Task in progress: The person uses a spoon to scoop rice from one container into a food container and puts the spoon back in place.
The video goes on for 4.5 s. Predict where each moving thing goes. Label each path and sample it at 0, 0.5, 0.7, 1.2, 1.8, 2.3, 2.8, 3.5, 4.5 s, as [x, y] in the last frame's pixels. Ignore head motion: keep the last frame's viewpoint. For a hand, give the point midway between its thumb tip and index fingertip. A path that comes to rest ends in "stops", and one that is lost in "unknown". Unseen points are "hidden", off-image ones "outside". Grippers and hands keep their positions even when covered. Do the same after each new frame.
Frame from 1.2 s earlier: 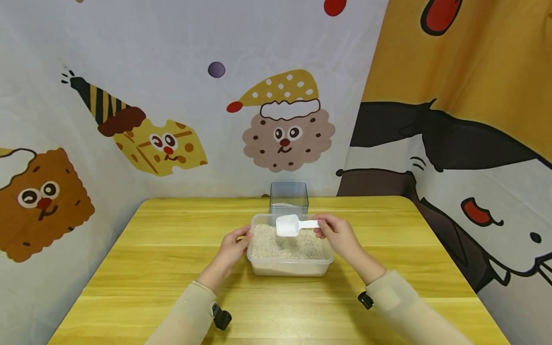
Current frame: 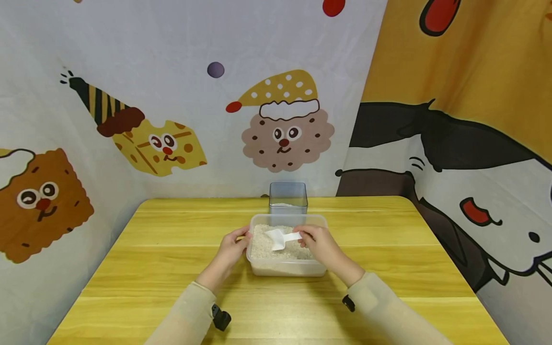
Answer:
white plastic scoop: [281, 239] [274, 243] [273, 243] [279, 236] [282, 231] [288, 226] [294, 220] [302, 207] [314, 190]
right hand: [297, 234] [295, 235] [295, 235] [302, 229] [309, 224] [315, 220] [322, 215] [330, 205] [342, 189]

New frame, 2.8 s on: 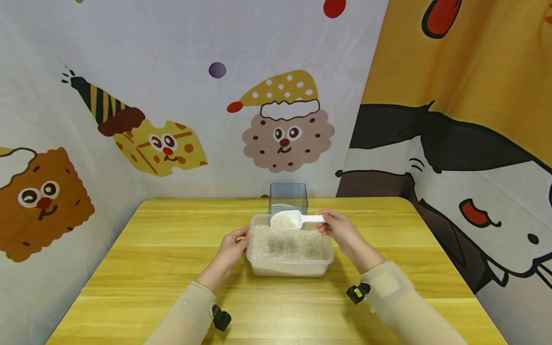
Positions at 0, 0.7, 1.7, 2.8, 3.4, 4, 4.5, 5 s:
white plastic scoop: [294, 220] [302, 207] [315, 191] [314, 188] [310, 188] [308, 189] [310, 194] [307, 204]
right hand: [322, 216] [330, 206] [342, 190] [336, 184] [328, 185] [325, 187] [335, 193] [334, 203]

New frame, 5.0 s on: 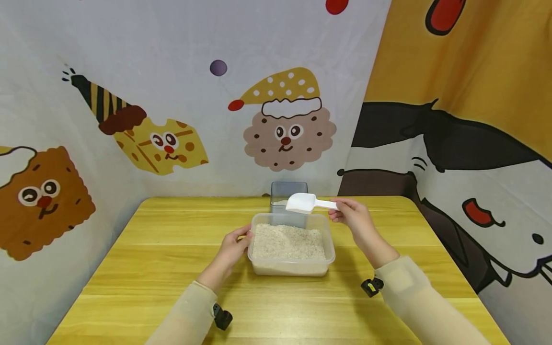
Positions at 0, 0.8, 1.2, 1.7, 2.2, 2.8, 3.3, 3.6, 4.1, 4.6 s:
white plastic scoop: [309, 203] [293, 238] [292, 240] [290, 247] [284, 247] [277, 248] [280, 245] [282, 240] [289, 234] [298, 227]
right hand: [335, 202] [315, 230] [312, 233] [307, 239] [302, 239] [297, 240] [302, 235] [306, 231] [316, 227] [325, 222]

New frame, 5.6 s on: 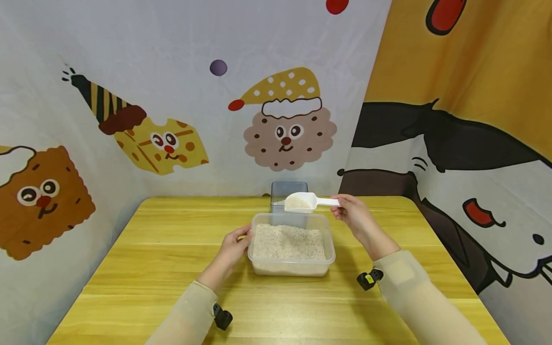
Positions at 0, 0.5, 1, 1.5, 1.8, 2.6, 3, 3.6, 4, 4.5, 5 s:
white plastic scoop: [309, 201] [308, 191] [303, 192] [300, 193] [299, 194] [297, 192] [303, 188] [307, 192] [302, 211] [305, 235] [298, 243]
right hand: [336, 199] [335, 189] [330, 187] [324, 186] [321, 186] [314, 187] [328, 185] [333, 191] [328, 205] [322, 226] [317, 233]

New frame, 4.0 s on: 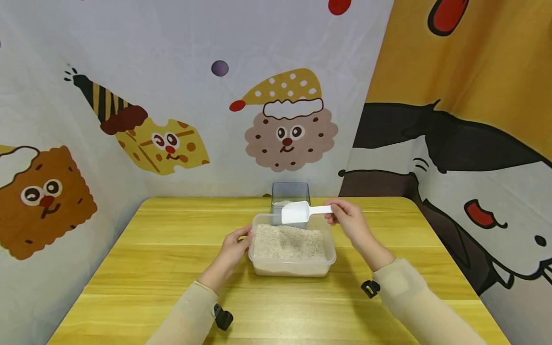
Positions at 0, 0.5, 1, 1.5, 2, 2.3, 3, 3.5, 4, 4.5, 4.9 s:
white plastic scoop: [303, 212] [306, 235] [299, 243] [291, 243] [283, 243] [283, 243] [286, 232] [294, 224] [302, 216] [311, 203] [320, 195]
right hand: [329, 205] [323, 227] [318, 233] [308, 234] [301, 236] [303, 234] [310, 226] [321, 220] [331, 215] [339, 203] [346, 193]

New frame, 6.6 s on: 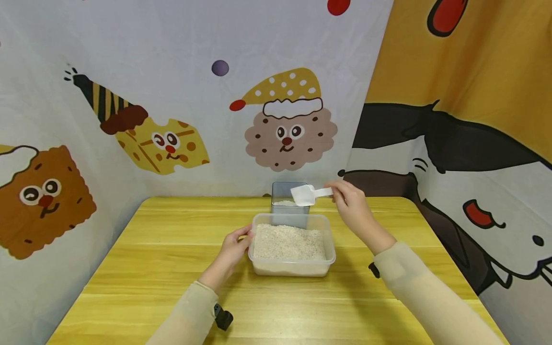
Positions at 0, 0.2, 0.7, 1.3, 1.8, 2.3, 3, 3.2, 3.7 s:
white plastic scoop: [310, 195] [306, 200] [306, 223] [305, 233] [294, 238] [285, 239] [287, 228] [291, 225] [300, 217]
right hand: [330, 188] [333, 192] [328, 213] [320, 224] [312, 229] [304, 230] [312, 222] [317, 220] [328, 214]

